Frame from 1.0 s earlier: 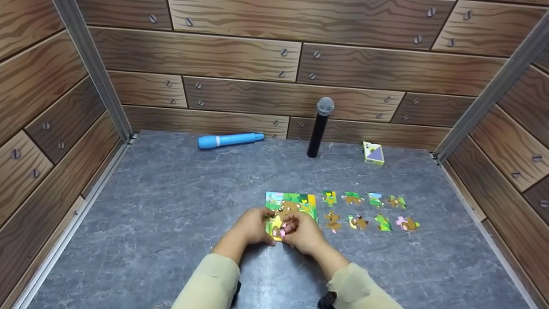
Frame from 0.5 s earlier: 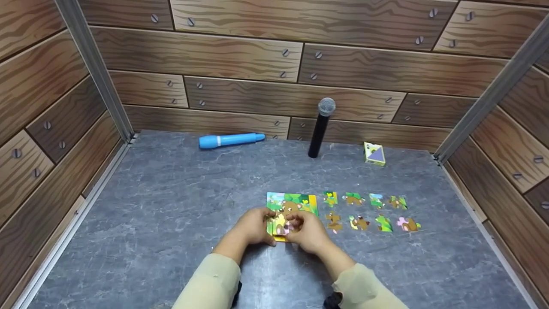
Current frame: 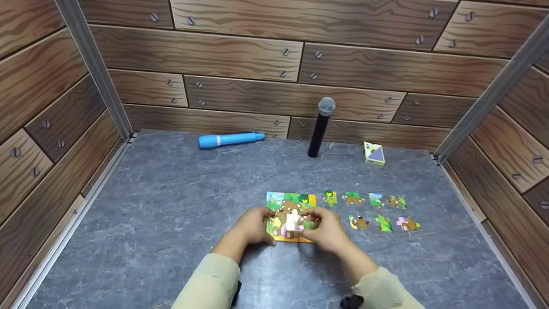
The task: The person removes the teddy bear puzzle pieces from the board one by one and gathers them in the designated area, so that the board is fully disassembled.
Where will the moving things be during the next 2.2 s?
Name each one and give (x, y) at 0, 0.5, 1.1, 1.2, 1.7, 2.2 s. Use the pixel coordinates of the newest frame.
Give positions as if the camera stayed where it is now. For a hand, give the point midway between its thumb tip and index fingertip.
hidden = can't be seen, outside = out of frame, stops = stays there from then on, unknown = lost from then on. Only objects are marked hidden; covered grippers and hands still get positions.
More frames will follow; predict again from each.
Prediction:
yellow-green puzzle piece with pink and brown bear part: (294, 221) (323, 228) (336, 245) (337, 247) (339, 250) hidden
right hand: (309, 227) (335, 232) (349, 249) (351, 251) (352, 253) unknown

